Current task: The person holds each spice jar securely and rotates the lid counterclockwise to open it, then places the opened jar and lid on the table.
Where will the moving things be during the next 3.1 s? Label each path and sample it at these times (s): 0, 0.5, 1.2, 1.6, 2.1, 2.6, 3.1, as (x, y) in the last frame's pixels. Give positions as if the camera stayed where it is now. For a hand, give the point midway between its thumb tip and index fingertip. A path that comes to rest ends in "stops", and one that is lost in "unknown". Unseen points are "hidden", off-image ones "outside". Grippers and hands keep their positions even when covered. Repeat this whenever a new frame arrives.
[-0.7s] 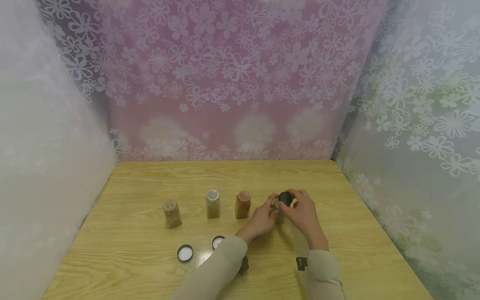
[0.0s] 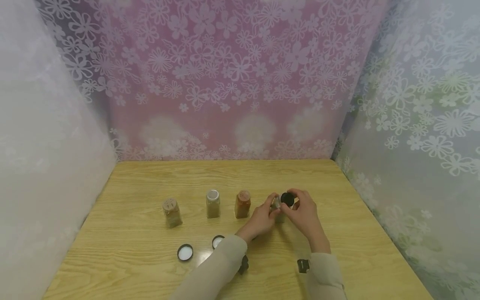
black round spice jar lid: (287, 199) (293, 207) (297, 218) (294, 222) (293, 225) (293, 228) (294, 232)
right hand: (289, 198) (296, 206) (301, 218) (299, 223) (299, 226) (298, 227) (297, 231)

